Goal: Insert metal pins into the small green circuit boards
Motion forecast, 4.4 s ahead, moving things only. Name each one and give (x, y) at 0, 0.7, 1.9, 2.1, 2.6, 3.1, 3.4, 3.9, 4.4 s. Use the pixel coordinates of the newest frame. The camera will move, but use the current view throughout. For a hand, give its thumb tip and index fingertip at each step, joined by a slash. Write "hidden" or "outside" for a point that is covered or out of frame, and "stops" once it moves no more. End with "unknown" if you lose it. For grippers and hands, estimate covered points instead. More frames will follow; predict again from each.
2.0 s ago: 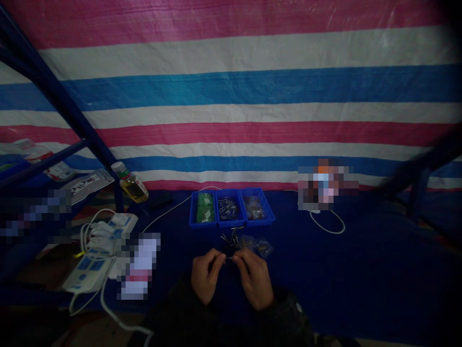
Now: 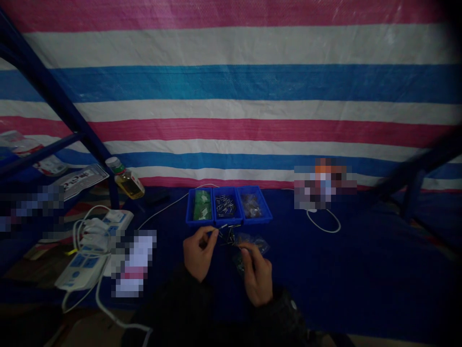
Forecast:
small metal pin: hidden (221, 243) (231, 253) stops
left hand: (218, 230)/(218, 232) (222, 246)/(223, 245) (228, 255)/(229, 261) stops
right hand: (245, 250)/(238, 246) (247, 251)/(242, 252) (238, 253)/(231, 258) (235, 255)/(227, 257) (234, 254)/(229, 260) (234, 254)/(228, 260) (234, 255)/(229, 253) (235, 254)/(230, 256) (236, 253)/(230, 259)

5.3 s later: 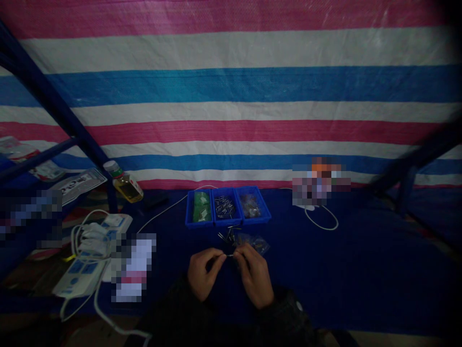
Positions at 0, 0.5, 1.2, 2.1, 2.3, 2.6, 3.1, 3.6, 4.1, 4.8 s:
small metal pin: hidden hidden hidden hidden (224, 238) (217, 240) (233, 252) (231, 254) (233, 255) (229, 257)
left hand: (225, 256)/(227, 262) (224, 254)/(224, 262) (223, 254)/(224, 262) (220, 238)/(223, 237) (221, 238)/(225, 238) (215, 240)/(218, 244) (234, 253)/(233, 254) (228, 254)/(232, 255) (230, 255)/(233, 257) (228, 254)/(229, 265)
right hand: (237, 253)/(233, 261) (237, 254)/(232, 258) (241, 251)/(236, 259) (252, 250)/(244, 258) (250, 250)/(243, 258) (249, 250)/(242, 258) (238, 256)/(230, 256) (234, 258)/(226, 258) (239, 258)/(231, 258) (235, 260)/(229, 260)

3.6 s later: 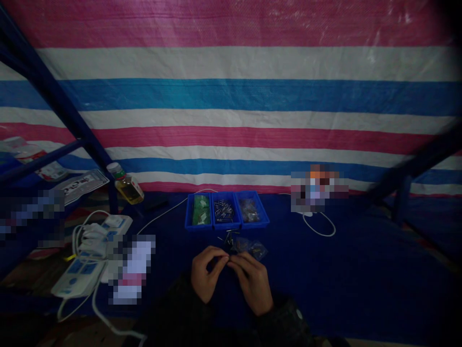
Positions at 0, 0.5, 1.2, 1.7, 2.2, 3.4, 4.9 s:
left hand: (226, 257)/(229, 259) (228, 259)/(230, 260) (226, 257)/(226, 268) (228, 258)/(229, 270) stops
right hand: (232, 262)/(224, 261) (237, 261)/(228, 262) (233, 263)/(227, 263) (237, 262)/(230, 261) (235, 262)/(230, 260) (242, 260)/(236, 260) (236, 262)/(232, 261)

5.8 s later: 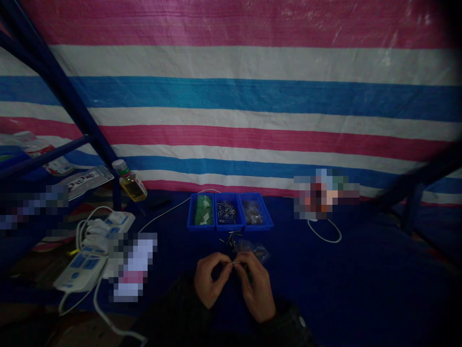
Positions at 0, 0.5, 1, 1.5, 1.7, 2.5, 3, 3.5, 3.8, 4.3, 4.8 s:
small metal pin: (233, 263) (233, 262) (232, 263) (232, 262) (232, 263) (234, 262) (234, 264) (225, 243) (223, 218) hidden hidden
small metal pin: hidden hidden hidden hidden hidden hidden hidden hidden hidden (220, 243) (231, 252)
left hand: (232, 265)/(233, 271) (231, 265)/(233, 271) (231, 263)/(232, 271) (230, 262)/(231, 271) (230, 263)/(231, 271) (230, 262)/(232, 270) (231, 262)/(233, 270) (224, 244)/(224, 248) (223, 224)/(222, 217) (220, 242)/(223, 242) (229, 254)/(230, 257)
right hand: (239, 264)/(233, 268) (240, 264)/(235, 269) (239, 265)/(234, 269) (239, 263)/(233, 266) (240, 262)/(235, 267) (241, 262)/(237, 270) (243, 261)/(245, 278) (259, 259)/(252, 256) (274, 264)/(265, 260) (271, 266)/(262, 264) (245, 264)/(241, 255)

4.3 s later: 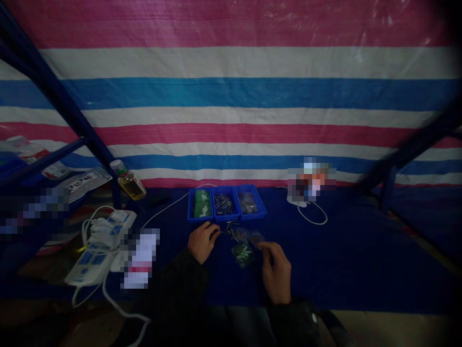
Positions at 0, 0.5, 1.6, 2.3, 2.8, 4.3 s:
small metal pin: (220, 232) (230, 239) (235, 243) stops
left hand: (220, 231)/(223, 231) (229, 240)/(230, 243) (232, 242)/(232, 244) (232, 244)/(233, 250) stops
right hand: (266, 247)/(258, 247) (243, 248)/(239, 240) (242, 247)/(236, 248) (241, 249)/(235, 250) (238, 250)/(235, 254) (239, 249)/(236, 254)

